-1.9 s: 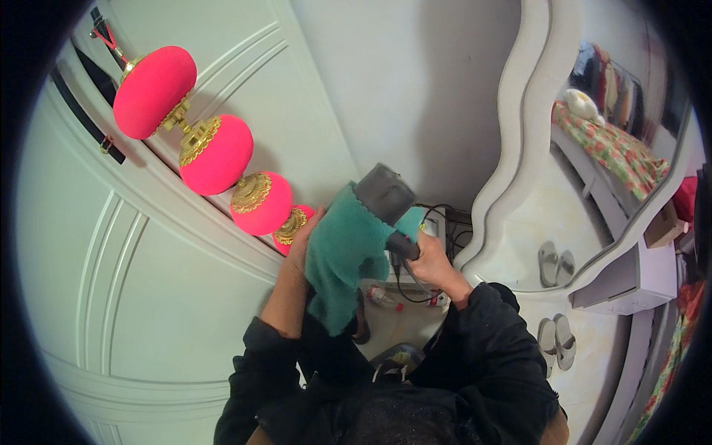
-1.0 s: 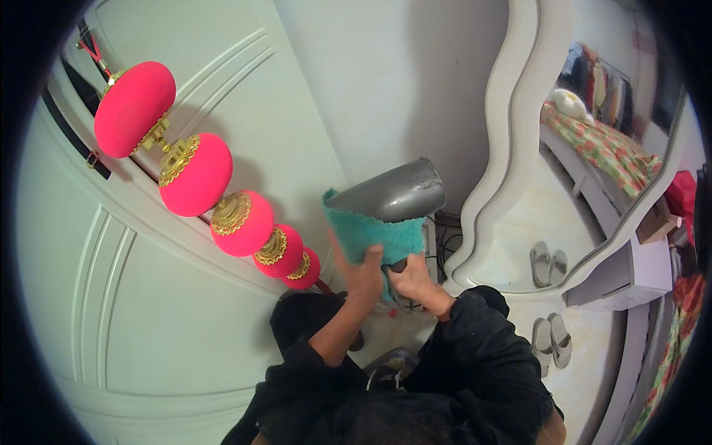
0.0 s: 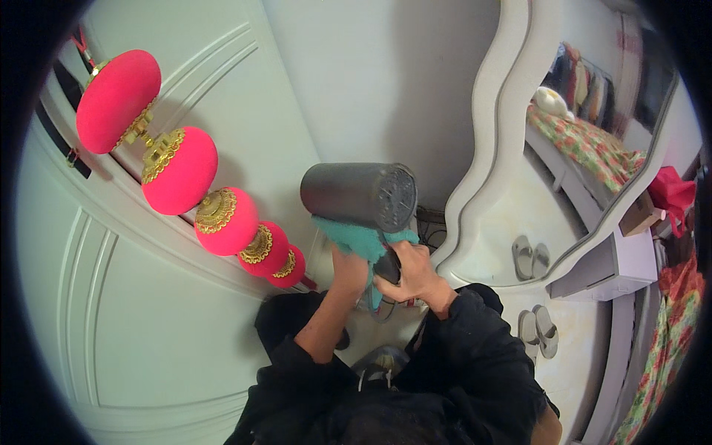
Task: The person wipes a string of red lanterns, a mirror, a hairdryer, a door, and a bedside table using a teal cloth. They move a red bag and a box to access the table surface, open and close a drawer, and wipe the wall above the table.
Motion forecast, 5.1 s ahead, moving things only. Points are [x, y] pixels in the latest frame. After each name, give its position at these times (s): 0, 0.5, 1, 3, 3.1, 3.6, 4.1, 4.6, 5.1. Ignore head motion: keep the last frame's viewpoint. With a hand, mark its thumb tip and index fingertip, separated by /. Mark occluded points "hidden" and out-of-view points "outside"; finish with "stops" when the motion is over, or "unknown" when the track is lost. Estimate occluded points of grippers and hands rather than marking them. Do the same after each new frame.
teal cloth: [354, 238] [381, 255] [381, 259] [373, 244] [369, 247] [336, 235] [342, 224] [381, 252] [403, 306]
dark grey hair dryer with magenta grille: [363, 205] [402, 227] [401, 228] [382, 203] [374, 200] [353, 207] [366, 195] [414, 173] [600, 161]
left hand: [359, 234]/[358, 223] [392, 244]/[398, 228] [389, 252]/[390, 235] [371, 231]/[377, 224] [360, 227]/[370, 222] [340, 224]/[356, 225] [352, 218]/[358, 215] [399, 261]/[395, 248] [398, 313]/[401, 303]
right hand: [378, 280]/[383, 246] [435, 224]/[427, 180] [440, 232]/[425, 194] [444, 202]/[429, 200] [432, 211]/[420, 210] [364, 286]/[385, 289] [367, 251]/[378, 249] [399, 229]/[401, 211] [580, 215]/[560, 179]

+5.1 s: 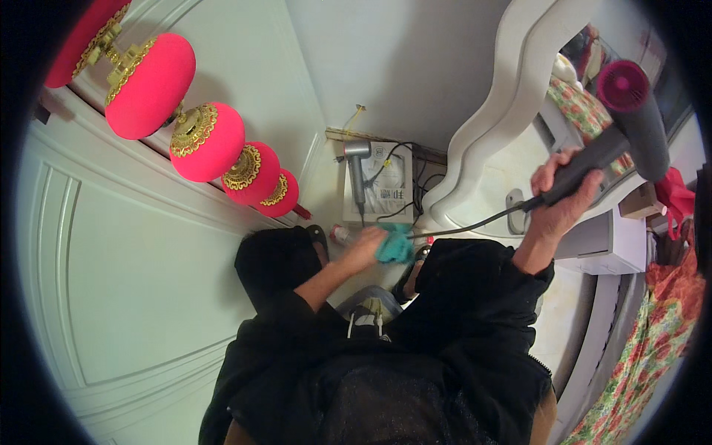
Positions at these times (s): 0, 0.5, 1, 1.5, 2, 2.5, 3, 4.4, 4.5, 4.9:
teal cloth: [394, 244] [457, 152] [447, 171] [371, 189] [370, 136] [380, 153] [387, 198] [341, 226] [340, 228] [364, 199]
dark grey hair dryer with magenta grille: [625, 128] [510, 110] [529, 122] hidden [489, 135] [432, 149] [511, 132] [670, 192] [654, 176] [458, 152]
left hand: [388, 251]/[391, 240] [444, 151]/[454, 130] [423, 174]/[436, 158] [355, 192]/[357, 176] [370, 121]/[378, 122] [370, 113]/[377, 111] [412, 202]/[413, 205] [359, 230]/[353, 228] [344, 211]/[343, 217] [330, 149]/[356, 158]
right hand: [599, 174]/[580, 133] [477, 174]/[475, 147] [488, 152]/[487, 143] [638, 173]/[633, 167] [447, 203]/[455, 189] [396, 211]/[404, 196] [451, 170]/[465, 162] [610, 174]/[620, 175] [589, 176]/[600, 169] [420, 208]/[425, 187]

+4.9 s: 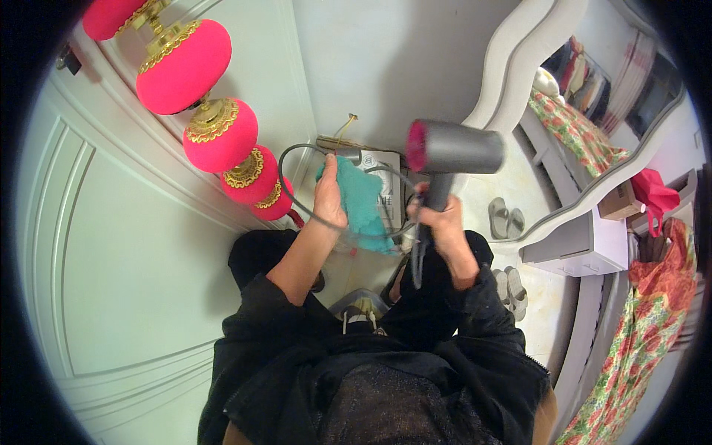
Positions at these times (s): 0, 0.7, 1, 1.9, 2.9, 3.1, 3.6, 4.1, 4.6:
teal cloth: [359, 202] [352, 202] [345, 192] [345, 232] [353, 244] [354, 244] [352, 241] [354, 241] [350, 236]
dark grey hair dryer with magenta grille: [448, 159] [383, 192] [379, 191] [403, 142] [395, 159] [402, 167] [400, 166] stops
left hand: [329, 155]/[353, 164] [314, 160]/[338, 162] [310, 155]/[333, 160] [344, 246]/[336, 242] [348, 256]/[339, 257] [347, 256]/[338, 257] [345, 253]/[338, 254] [352, 257]/[342, 256] [346, 250]/[337, 250]
right hand: [413, 210]/[418, 191] [370, 243]/[363, 236] [367, 238]/[362, 240] [387, 178]/[389, 176] [381, 185]/[398, 174] [381, 190]/[404, 179] [398, 181]/[405, 178] [340, 177]/[349, 171] [339, 194]/[345, 196]

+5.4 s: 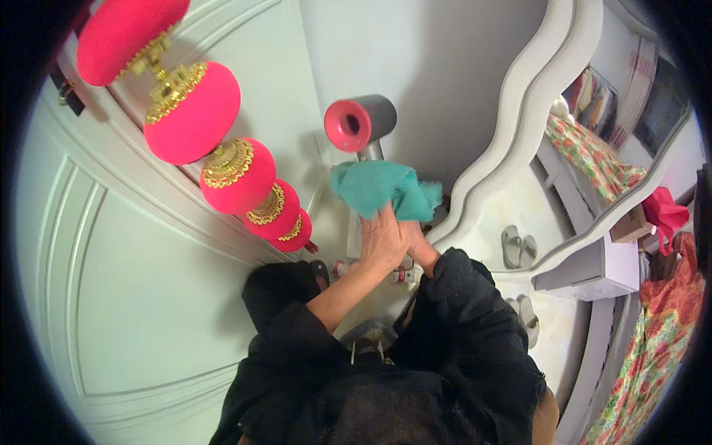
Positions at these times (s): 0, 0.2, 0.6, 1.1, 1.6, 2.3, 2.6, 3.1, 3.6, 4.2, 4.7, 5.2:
teal cloth: [382, 188] [365, 175] [378, 202] [367, 150] [323, 213] [286, 222] [381, 227] [401, 270] [416, 246] [375, 234] [395, 220] [402, 200]
silver hair dryer with red ring: [363, 129] [355, 134] [370, 153] [376, 205] [351, 206] [360, 172] [407, 138] [589, 139] [676, 220] [567, 177] [527, 189] [532, 183]
left hand: [401, 215]/[387, 192] [388, 183]/[366, 167] [366, 180]/[360, 175] [367, 179]/[354, 136] [355, 163]/[361, 160] [281, 207]/[284, 198] [400, 236]/[400, 226] [422, 278]/[412, 277] [427, 242]/[422, 239] [387, 223]/[376, 220] [404, 209]/[398, 205] [409, 198]/[404, 197]
right hand: [381, 199]/[384, 187] [374, 200]/[374, 199] [410, 199]/[385, 223] [378, 232]/[388, 211] [388, 241]/[394, 221] [388, 230]/[392, 207] [402, 212]/[388, 195] [553, 185]/[524, 176] [621, 228]/[613, 217] [498, 213]/[499, 211] [463, 226]/[472, 220] [469, 219]/[476, 213]

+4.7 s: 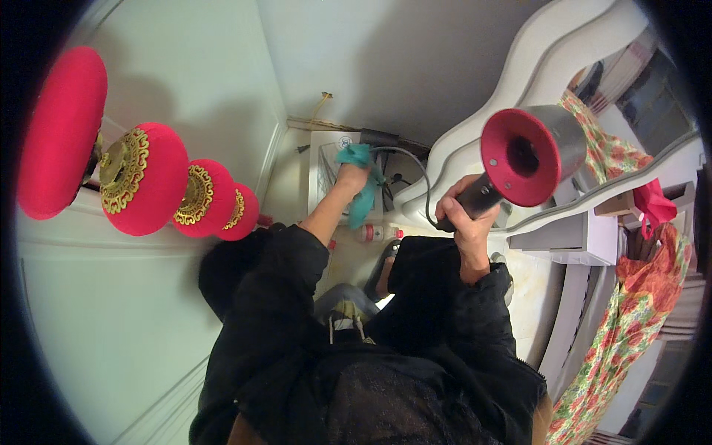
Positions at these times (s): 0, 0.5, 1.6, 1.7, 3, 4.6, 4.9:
teal cloth: [360, 176] [368, 153] [383, 80] [382, 82] [377, 171] [329, 173] [305, 185]
silver hair dryer with red ring: [525, 161] [521, 142] [511, 145] [512, 142] [684, 283] [372, 93] [350, 134]
left hand: [370, 164]/[363, 158] [376, 151]/[370, 149] [404, 76]/[404, 79] [407, 85]/[404, 86] [372, 170]/[376, 159] [325, 169]/[318, 169] [302, 181]/[295, 177]
right hand: [446, 200]/[455, 192] [453, 191]/[461, 181] [436, 190]/[445, 180] [436, 188]/[444, 177] [634, 286]/[634, 267] [363, 149]/[368, 142] [354, 171]/[365, 165]

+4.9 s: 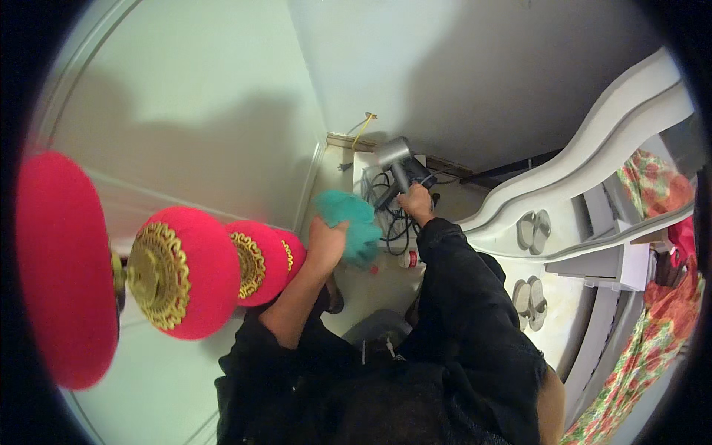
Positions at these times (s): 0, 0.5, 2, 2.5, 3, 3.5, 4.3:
teal cloth: [352, 222] [344, 217] [420, 238] [388, 215] [374, 242] outside hidden
left hand: [349, 219]/[340, 212] [341, 222]/[333, 210] [377, 275]/[379, 262] [351, 195]/[347, 189] [354, 246]/[339, 247] [299, 158]/[162, 53] unknown
right hand: [398, 198]/[409, 190] [388, 205]/[404, 181] [432, 226]/[405, 222] [388, 203]/[372, 198] [375, 241]/[361, 238] outside unknown

